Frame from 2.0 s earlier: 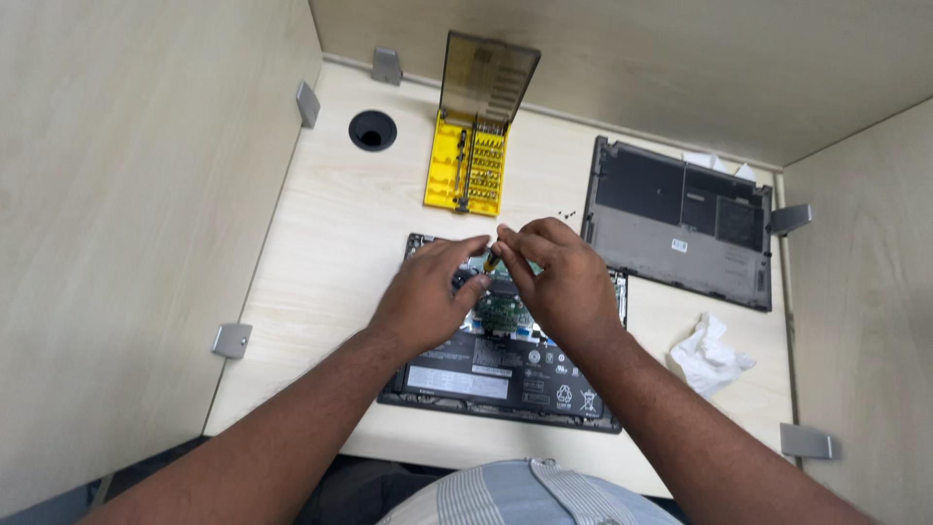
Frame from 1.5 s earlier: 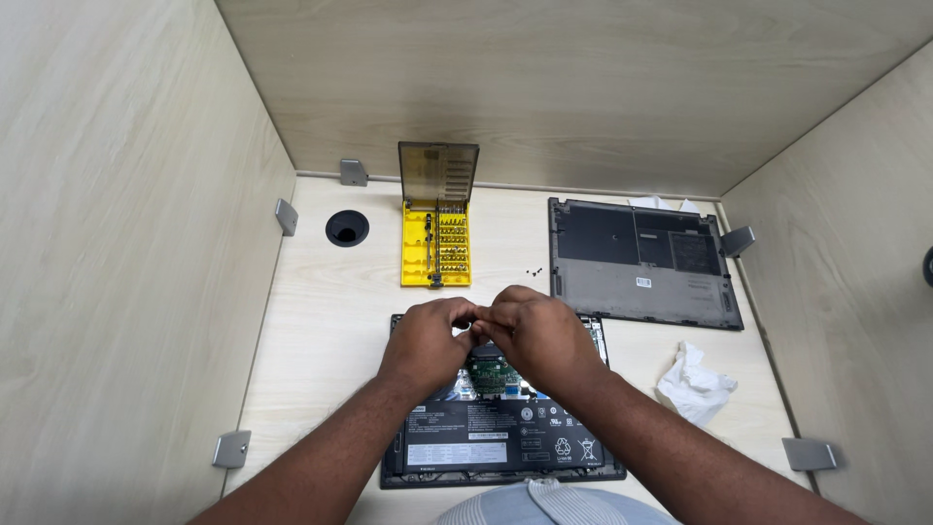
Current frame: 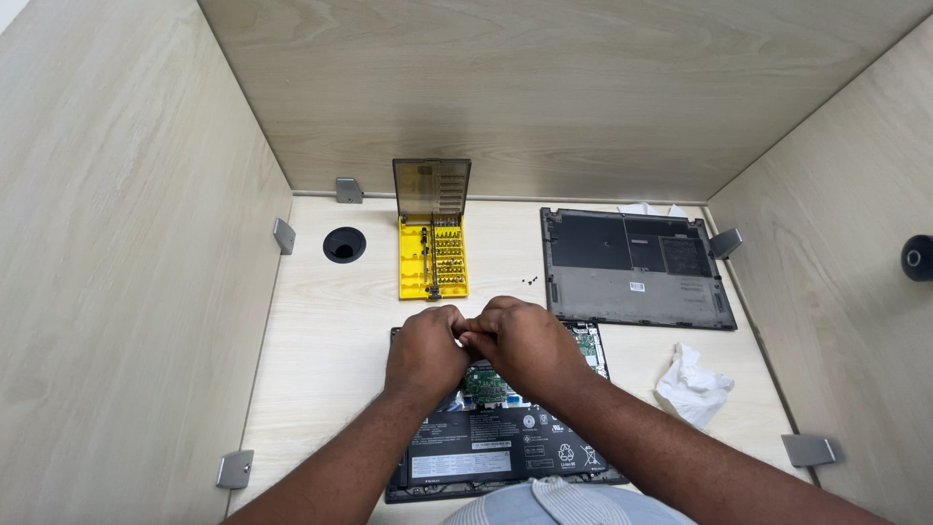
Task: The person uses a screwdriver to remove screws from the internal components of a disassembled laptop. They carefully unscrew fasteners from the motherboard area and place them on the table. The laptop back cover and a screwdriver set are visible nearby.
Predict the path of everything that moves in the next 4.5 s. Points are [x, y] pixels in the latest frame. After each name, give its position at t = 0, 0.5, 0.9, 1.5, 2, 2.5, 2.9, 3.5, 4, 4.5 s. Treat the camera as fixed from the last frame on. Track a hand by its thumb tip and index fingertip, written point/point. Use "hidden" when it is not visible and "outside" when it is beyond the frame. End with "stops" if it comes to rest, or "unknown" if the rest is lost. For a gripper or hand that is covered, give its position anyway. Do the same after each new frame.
left hand: [478, 342]/[465, 340] [475, 349]/[474, 332] [483, 349]/[485, 312] [478, 348]/[486, 335] [485, 353]/[474, 328] [485, 348]/[465, 329] [476, 350]/[466, 336] stops

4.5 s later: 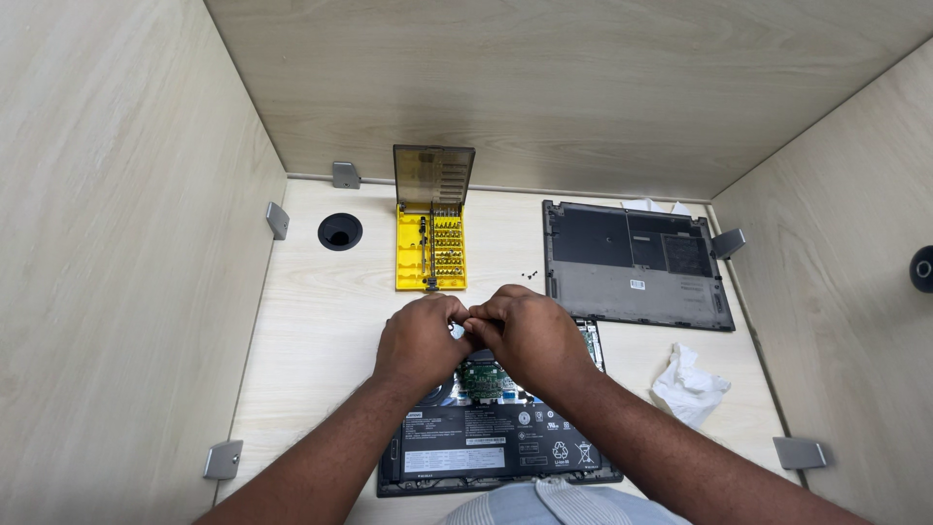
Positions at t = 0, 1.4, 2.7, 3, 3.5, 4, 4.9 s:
yellow and black screwdriver: [462, 325] hidden hidden [464, 330] [464, 333] [472, 331] [488, 327]
left hand: [476, 343]/[460, 332] [472, 342]/[475, 323] [475, 347]/[457, 330] [472, 347]/[476, 323] [475, 354]/[475, 308] [476, 350]/[459, 330] [480, 356]/[469, 338]
right hand: [471, 327]/[479, 327] [470, 331]/[477, 330] [467, 336]/[477, 337] [466, 337]/[474, 335] [467, 338]/[477, 333] [465, 339]/[478, 337] [504, 308]/[511, 300]

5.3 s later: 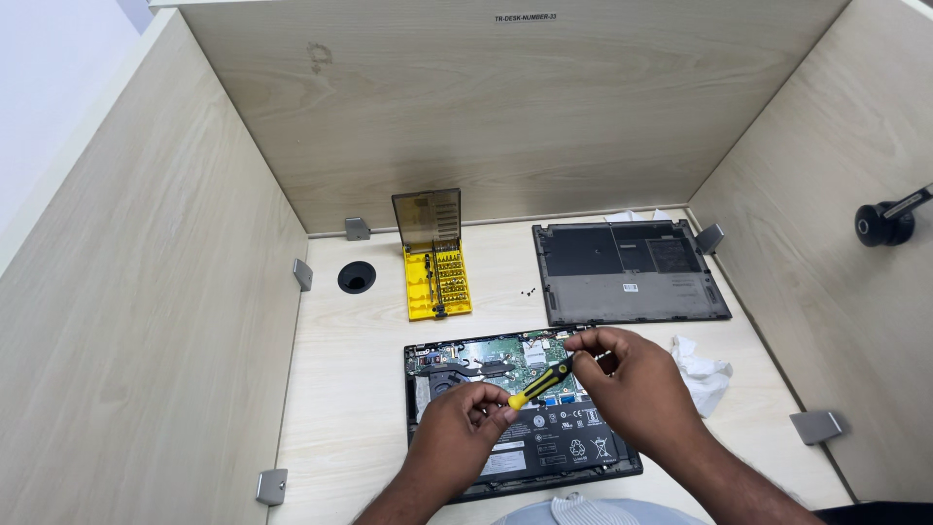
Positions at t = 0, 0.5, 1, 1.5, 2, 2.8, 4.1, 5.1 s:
yellow and black screwdriver: [541, 385] [536, 424] [521, 412] [530, 423] [509, 457] [544, 430] [526, 363] [499, 413]
left hand: [513, 417]/[507, 408] [489, 399]/[494, 445] [480, 396]/[487, 425] [487, 437]/[487, 428] [473, 464]/[470, 459] [440, 475]/[411, 403] [425, 475]/[387, 407] [428, 472]/[385, 402]
right hand: [574, 356]/[575, 352] [530, 441]/[541, 433] [546, 406]/[539, 417] [546, 410]/[533, 416] [519, 467]/[527, 454] [532, 446]/[547, 443] [507, 391]/[525, 401] [504, 427]/[490, 389]

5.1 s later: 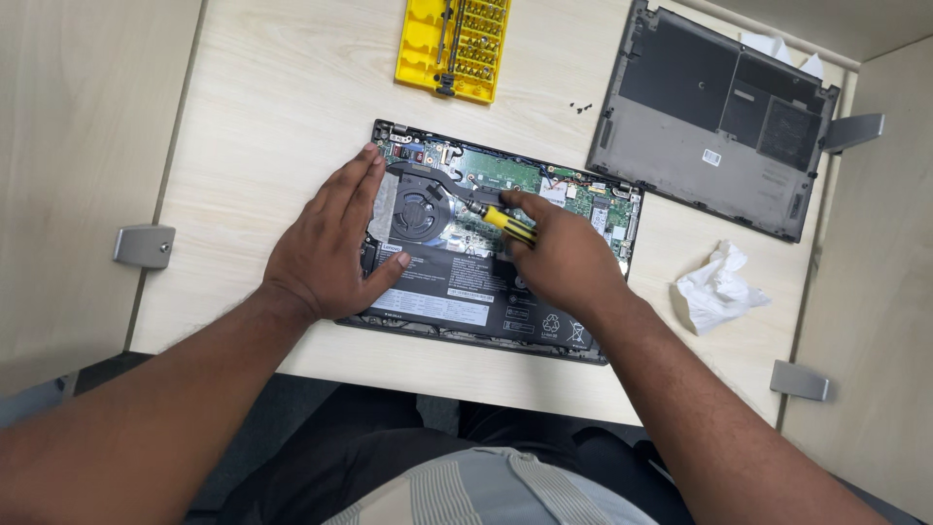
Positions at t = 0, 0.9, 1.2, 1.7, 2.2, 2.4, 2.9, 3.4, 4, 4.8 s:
yellow and black screwdriver: [506, 223] [512, 291] [516, 275] [538, 280] [525, 278] [474, 258] [416, 230] [414, 230] [410, 234] [393, 209]
left hand: [404, 254]/[374, 158] [362, 220]/[345, 149] [387, 229]/[353, 161] [399, 216]/[349, 164] [390, 203]/[357, 166] [373, 236]/[361, 170] [371, 241]/[360, 172] [371, 240]/[358, 173] [371, 242]/[359, 173] [400, 234]/[395, 193]
right hand: [506, 240]/[504, 192] [525, 309]/[529, 290] [518, 288]/[524, 274] [538, 290]/[543, 276] [521, 289]/[527, 273] [480, 271]/[494, 251] [427, 230]/[425, 217] [427, 232]/[425, 221] [416, 236]/[421, 220] [388, 234]/[390, 199]

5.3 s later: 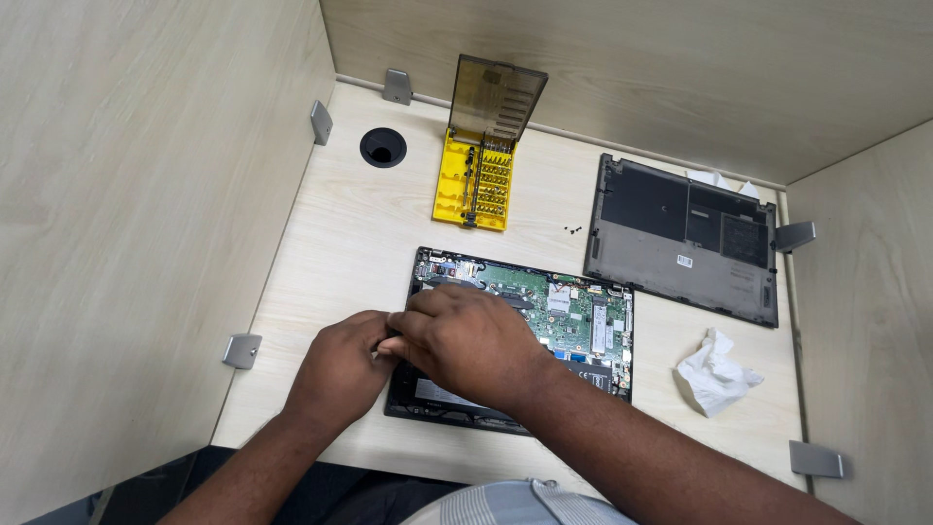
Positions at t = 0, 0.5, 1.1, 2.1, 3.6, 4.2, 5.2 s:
right hand: [385, 354]/[401, 327] [399, 351]/[400, 328] [405, 345]/[408, 332] [396, 346]/[403, 332] stops

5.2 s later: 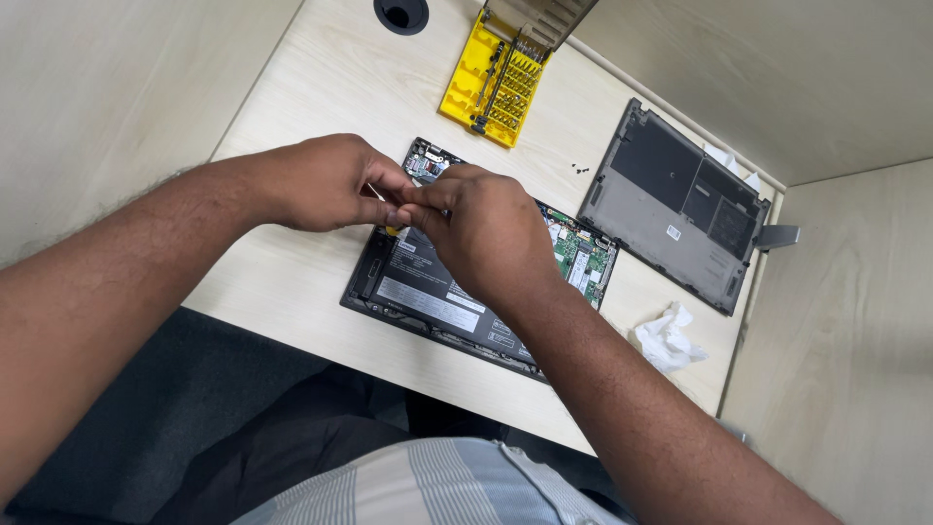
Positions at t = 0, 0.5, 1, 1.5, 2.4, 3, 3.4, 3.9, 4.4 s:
yellow and black screwdriver: [397, 220] [400, 216] [402, 210] [401, 213] [406, 215] [413, 223] [450, 205] [470, 211] [476, 209]
left hand: [414, 226]/[417, 217] [404, 242]/[418, 220] [408, 244]/[416, 220] [408, 239]/[420, 215] [420, 246]/[443, 188] [403, 240]/[418, 181] [379, 226]/[367, 223] [381, 229]/[381, 217] [413, 222]/[420, 215]
right hand: [405, 217]/[410, 201] [400, 221]/[411, 209] [401, 223]/[414, 217] [406, 220]/[423, 216] [408, 220]/[427, 216] [414, 223]/[432, 224] [477, 206]/[481, 194] [509, 211]/[511, 199] [524, 210]/[525, 199]

